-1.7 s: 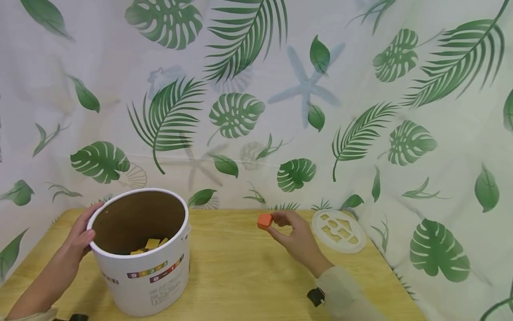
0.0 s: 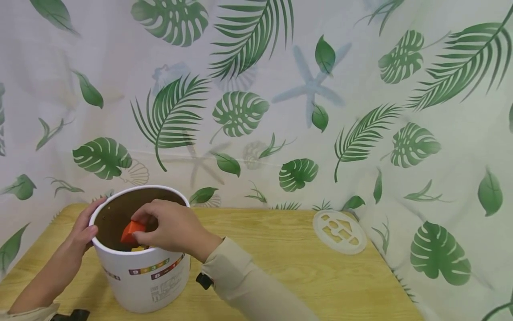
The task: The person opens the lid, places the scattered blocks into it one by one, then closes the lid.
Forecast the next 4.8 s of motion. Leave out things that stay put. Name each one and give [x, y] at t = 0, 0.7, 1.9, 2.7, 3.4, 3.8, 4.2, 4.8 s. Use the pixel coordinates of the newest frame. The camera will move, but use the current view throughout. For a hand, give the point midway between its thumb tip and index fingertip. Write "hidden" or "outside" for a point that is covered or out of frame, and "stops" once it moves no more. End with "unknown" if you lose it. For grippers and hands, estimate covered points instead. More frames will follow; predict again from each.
white shape-sorter lid: [339, 231] [339, 231] [339, 231] [339, 231] [341, 230] [340, 230] [330, 234] [315, 237]
right hand: [154, 224] [153, 224] [203, 207] [310, 208] [366, 236] [364, 241] [354, 244] [339, 245]

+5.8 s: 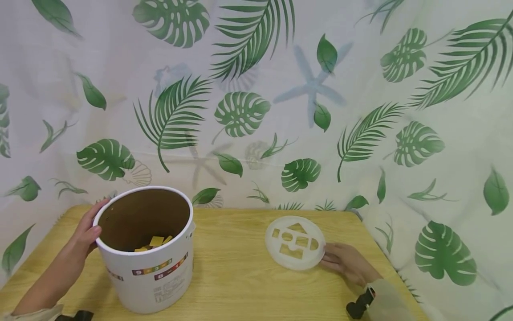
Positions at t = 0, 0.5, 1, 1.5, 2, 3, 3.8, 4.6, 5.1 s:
white shape-sorter lid: [296, 243] [292, 229] [275, 204] [243, 186] [207, 169] [141, 213] [141, 214] [142, 216] [144, 217]
left hand: [125, 206] [126, 205] [125, 205] [126, 206] [126, 206] [118, 204] [135, 202] [136, 205] [132, 204]
right hand: [325, 239] [320, 227] [304, 213] [275, 198] [248, 190] [182, 233] [191, 204] stops

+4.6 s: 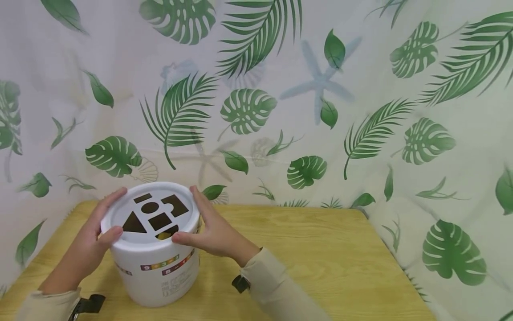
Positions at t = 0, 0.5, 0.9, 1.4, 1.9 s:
white shape-sorter lid: [151, 214] [151, 215] [151, 215] [162, 211] hidden
white toy bucket: [156, 259] [156, 259] [158, 257] [168, 254] hidden
left hand: [144, 203] [140, 201] [136, 215] [149, 211] unknown
right hand: [197, 204] [200, 205] [202, 210] [212, 207] unknown

